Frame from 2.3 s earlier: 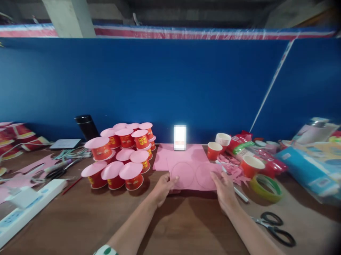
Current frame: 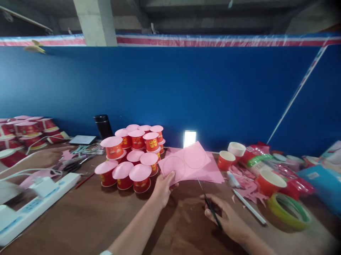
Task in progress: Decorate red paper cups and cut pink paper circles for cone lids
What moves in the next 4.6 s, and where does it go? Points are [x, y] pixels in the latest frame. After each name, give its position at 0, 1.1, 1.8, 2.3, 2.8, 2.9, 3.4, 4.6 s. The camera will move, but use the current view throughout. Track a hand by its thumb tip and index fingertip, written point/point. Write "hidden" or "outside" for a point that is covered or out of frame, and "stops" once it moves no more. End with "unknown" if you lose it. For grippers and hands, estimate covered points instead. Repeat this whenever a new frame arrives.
pink paper with traced circles: [184, 164] [195, 173] [195, 173] [195, 173] [195, 174] [195, 173] [196, 175] [187, 179]
left hand: [176, 171]/[174, 171] [186, 178]/[184, 179] [187, 178]/[185, 180] [186, 179]/[186, 180] [187, 179]/[187, 181] [187, 179]/[187, 181] [187, 180]/[186, 182] [190, 181]/[189, 184]

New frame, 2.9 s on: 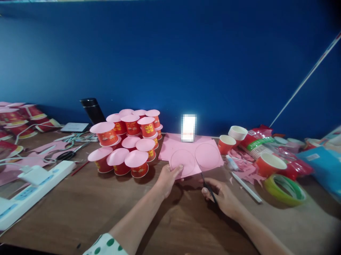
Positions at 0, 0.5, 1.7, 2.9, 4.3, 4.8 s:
pink paper with traced circles: [194, 158] [194, 159] [185, 164] [188, 166] [190, 169] [186, 167]
pink paper offcut square: hidden hidden [204, 159] [203, 162] [215, 196] [215, 196]
black-handled scissors: [205, 183] [205, 183] [206, 183] [207, 182] [214, 175] [233, 170]
left hand: [185, 164]/[185, 166] [185, 164]/[184, 166] [188, 166]/[187, 168] [190, 168]/[189, 172] [192, 172]/[191, 174] [184, 167]/[181, 162]
right hand: [201, 190]/[197, 183] [201, 190]/[198, 183] [202, 188]/[199, 185] [203, 188]/[199, 186] [210, 179]/[208, 176] [221, 169]/[226, 163]

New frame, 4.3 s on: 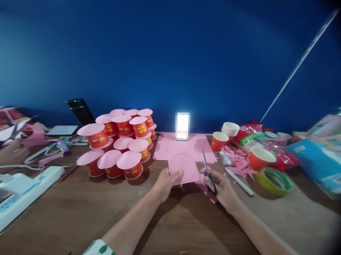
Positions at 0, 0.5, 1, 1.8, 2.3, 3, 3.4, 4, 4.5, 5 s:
black-handled scissors: [207, 172] [225, 166] [216, 164] [205, 162] [206, 163] [203, 165] [207, 168] [207, 164] [204, 162] [201, 163]
left hand: [186, 170]/[185, 172] [178, 166]/[174, 161] [178, 165]/[175, 160] [180, 167]/[179, 160] [185, 170]/[186, 171] [180, 166]/[181, 166] [181, 168]/[182, 167] stops
right hand: [203, 176]/[201, 174] [214, 165]/[219, 160] [204, 168]/[206, 161] [194, 167]/[196, 159] [195, 168]/[199, 158] [200, 168]/[203, 156] [200, 170]/[206, 154] [206, 167]/[211, 169] [203, 168]/[206, 170] [203, 170]/[204, 171]

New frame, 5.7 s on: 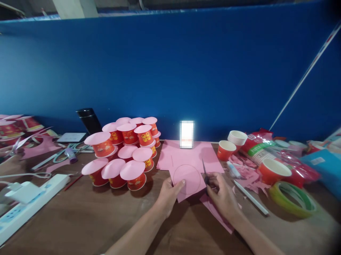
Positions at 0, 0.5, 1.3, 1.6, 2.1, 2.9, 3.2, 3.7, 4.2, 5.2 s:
pink paper with traced circles: [188, 179] [188, 179] [188, 179] [188, 180] [188, 180] [185, 176] [181, 173] [180, 172] [181, 174] [192, 184]
black-handled scissors: [206, 176] [205, 176] [202, 175] [203, 175] [204, 177] [206, 176] [203, 177] [201, 181] [201, 183] [208, 176]
left hand: [187, 180]/[187, 178] [188, 179]/[188, 178] [188, 180]/[187, 178] [187, 180]/[187, 177] [187, 180]/[188, 178] [186, 178]/[184, 175] [181, 173]/[181, 171] [179, 173]/[179, 170] [182, 176]/[180, 171] [191, 185]/[190, 180]
right hand: [207, 184]/[207, 177] [207, 183]/[204, 175] [207, 186]/[202, 174] [207, 188]/[201, 175] [206, 186]/[201, 175] [206, 182]/[205, 172] [204, 183]/[203, 173] [200, 189]/[199, 176] [199, 190]/[198, 179] [204, 185]/[205, 170]

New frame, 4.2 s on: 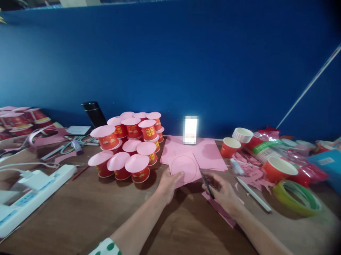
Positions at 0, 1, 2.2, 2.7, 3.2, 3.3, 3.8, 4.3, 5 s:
pink paper with traced circles: [184, 169] [195, 178] [190, 184] [196, 180] [196, 179] [198, 178] [195, 173] [195, 171] [183, 166]
black-handled scissors: [204, 178] [212, 172] [222, 169] [219, 169] [218, 171] [220, 172] [219, 171] [219, 171] [206, 179]
left hand: [186, 171]/[184, 166] [194, 179]/[193, 175] [190, 188]/[186, 178] [194, 182]/[190, 174] [193, 179]/[189, 171] [189, 175]/[187, 170] [194, 180]/[191, 173] [196, 182]/[192, 181] [186, 174]/[182, 172]
right hand: [202, 184]/[201, 174] [208, 180]/[209, 166] [216, 174]/[217, 166] [213, 177]/[214, 166] [212, 180]/[213, 167] [212, 177]/[214, 166] [211, 178]/[213, 165] [212, 179]/[213, 165] [202, 188]/[199, 176]

